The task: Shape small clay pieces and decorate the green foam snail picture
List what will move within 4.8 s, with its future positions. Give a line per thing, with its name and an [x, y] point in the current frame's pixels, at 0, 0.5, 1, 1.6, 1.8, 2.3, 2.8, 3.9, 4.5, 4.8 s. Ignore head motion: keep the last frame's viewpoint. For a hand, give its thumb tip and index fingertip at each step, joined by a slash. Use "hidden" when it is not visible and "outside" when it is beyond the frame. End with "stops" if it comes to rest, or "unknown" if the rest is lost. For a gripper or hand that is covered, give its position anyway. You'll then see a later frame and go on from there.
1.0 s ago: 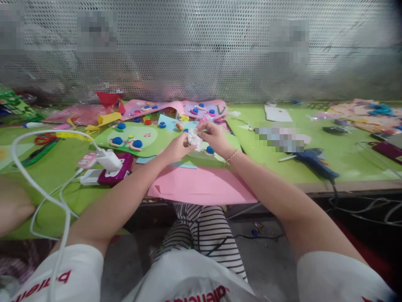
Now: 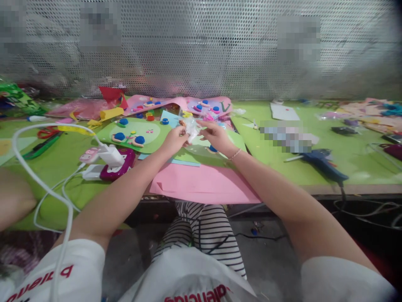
clear bag of white clay: [192, 129] [193, 128] [189, 127] [191, 129] [194, 132] [194, 135] [193, 136] [192, 137] [190, 138] [187, 131]
left hand: [189, 134]/[191, 133] [189, 133]/[187, 135] [188, 130]/[183, 134] [191, 132]/[186, 135] [191, 134]/[188, 137] [189, 137]/[190, 137] [185, 137]/[191, 137] [189, 139]/[191, 137] [200, 142]/[190, 138] [197, 135]/[186, 130]
right hand: [201, 133]/[194, 124] [201, 134]/[195, 119] [200, 136]/[189, 121] [202, 133]/[196, 128] [202, 131]/[199, 131] [202, 134]/[194, 133] [197, 141]/[194, 137] [195, 141]/[197, 143] [196, 141]/[195, 142] [199, 130]/[200, 133]

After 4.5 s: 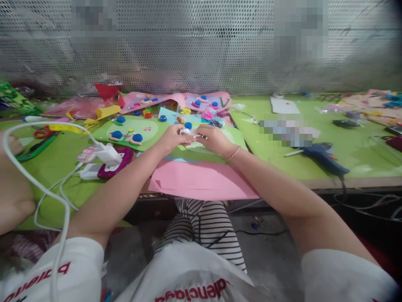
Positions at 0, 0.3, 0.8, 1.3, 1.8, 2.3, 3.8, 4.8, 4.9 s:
clear bag of white clay: [188, 134] [184, 127] [182, 124] [185, 128] [181, 125] [181, 124] [218, 123] hidden hidden
small bag of brown clay: [180, 120] hidden hidden hidden hidden hidden [180, 115] [192, 130] [191, 129]
left hand: [198, 138]/[188, 134] [194, 131]/[184, 126] [191, 127]/[181, 124] [197, 132]/[186, 128] [185, 126]/[178, 124] [187, 126]/[180, 124] [183, 123]/[185, 120] [192, 129]/[192, 127] [190, 128]/[192, 127]
right hand: [194, 137]/[193, 139] [197, 126]/[198, 129] [208, 118]/[200, 119] [196, 132]/[192, 131] [220, 115]/[217, 109] [198, 130]/[191, 127] [220, 127]/[223, 120] [201, 128]/[198, 132] [201, 127]/[203, 134]

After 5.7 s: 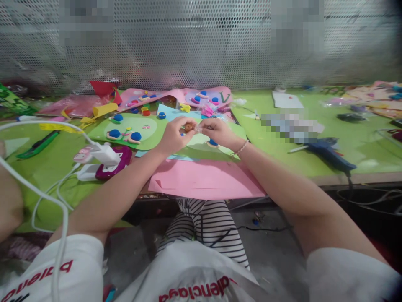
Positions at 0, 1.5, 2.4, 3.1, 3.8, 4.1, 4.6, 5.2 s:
small bag of brown clay: [190, 128] [162, 120] [159, 120] [172, 122] [189, 125] [189, 124] [187, 125] [188, 128]
left hand: [194, 131]/[197, 126] [165, 132]/[170, 128] [165, 133]/[162, 123] [171, 123]/[171, 116] [188, 127]/[190, 119] [192, 128]/[189, 111] [188, 131]/[191, 121] [191, 133]/[194, 124]
right hand: [197, 130]/[199, 134] [200, 121]/[202, 115] [207, 111]/[208, 116] [201, 119]/[200, 122] [195, 128]/[192, 122] [195, 127]/[194, 124] [196, 129]/[192, 129] [196, 128]/[193, 132]

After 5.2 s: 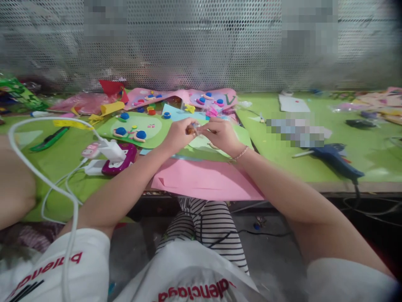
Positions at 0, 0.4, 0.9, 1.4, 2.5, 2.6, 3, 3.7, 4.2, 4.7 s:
small bag of brown clay: [193, 128] [193, 129] [193, 129] [193, 127] [168, 122] [167, 120] hidden hidden hidden [167, 124]
clear bag of pink clay: [213, 111] [213, 111] [213, 111] [213, 111] [213, 111] [213, 111] [211, 109] [191, 119] [194, 129] [196, 133]
small white clay piece: hidden hidden hidden hidden [211, 125] [214, 121] [214, 118] [212, 112] hidden hidden
left hand: [196, 133]/[199, 125] [200, 134]/[199, 126] [198, 137]/[199, 127] [198, 135]/[196, 127] [168, 132]/[171, 120] [169, 132]/[172, 123] [171, 130]/[174, 126] [196, 123]/[194, 120] [198, 129]/[197, 129] [199, 131]/[193, 136]
right hand: [200, 129]/[197, 132] [200, 128]/[196, 131] [197, 131]/[196, 136] [202, 122]/[202, 127] [209, 123]/[205, 113] [214, 119]/[210, 111] [215, 109]/[214, 103] [201, 113]/[207, 109] [203, 125]/[200, 122] [203, 123]/[202, 130]

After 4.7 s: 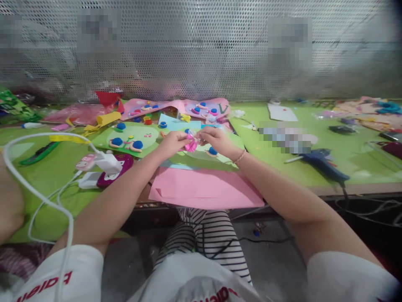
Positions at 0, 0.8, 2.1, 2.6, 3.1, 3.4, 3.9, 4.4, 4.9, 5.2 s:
clear bag of pink clay: [192, 143] [191, 147] [182, 132] [182, 132] [183, 133] [185, 136] [193, 145] [217, 122] [208, 120] [208, 120]
small white clay piece: hidden hidden [210, 129] [215, 126] [219, 125] [222, 125] hidden hidden hidden [200, 138]
left hand: [195, 140]/[190, 145] [192, 142]/[184, 148] [179, 128]/[180, 134] [180, 127]/[180, 134] [182, 127]/[181, 135] [185, 129]/[183, 138] [197, 139]/[192, 146] [188, 130]/[190, 136] [196, 139]/[195, 143] [202, 148]/[197, 147]
right hand: [199, 133]/[198, 139] [196, 141]/[198, 143] [209, 131]/[206, 121] [218, 110]/[210, 129] [213, 115]/[222, 129] [220, 110]/[220, 128] [197, 133]/[194, 128] [220, 114]/[221, 118] [215, 111]/[219, 128] [199, 124]/[202, 141]

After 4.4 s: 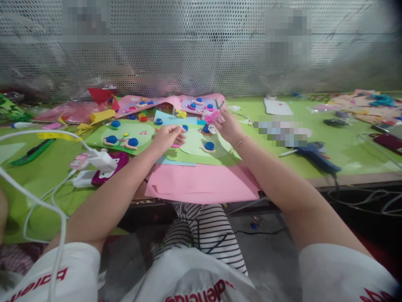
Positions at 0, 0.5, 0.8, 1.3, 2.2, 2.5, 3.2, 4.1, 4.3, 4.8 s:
clear bag of pink clay: [212, 117] [203, 116] stops
small white clay piece: hidden hidden [195, 134] [189, 132] [190, 128] [184, 131] [181, 129] [183, 138] stops
left hand: [183, 127]/[185, 132] [191, 135]/[191, 139] [197, 144]/[192, 143] [190, 135]/[192, 130] [191, 133]/[189, 126] [189, 134]/[188, 127] [185, 130]/[183, 126] [181, 138]/[183, 140] [181, 140]/[183, 142] [179, 143]/[181, 144]
right hand: [215, 109]/[216, 114] [209, 106]/[213, 123] [193, 120]/[197, 137] [187, 131]/[188, 136] [190, 132]/[189, 134] [192, 140]/[185, 136] [194, 133]/[188, 135] [190, 136]/[193, 137] [190, 139]/[190, 140] [189, 143]/[188, 144]

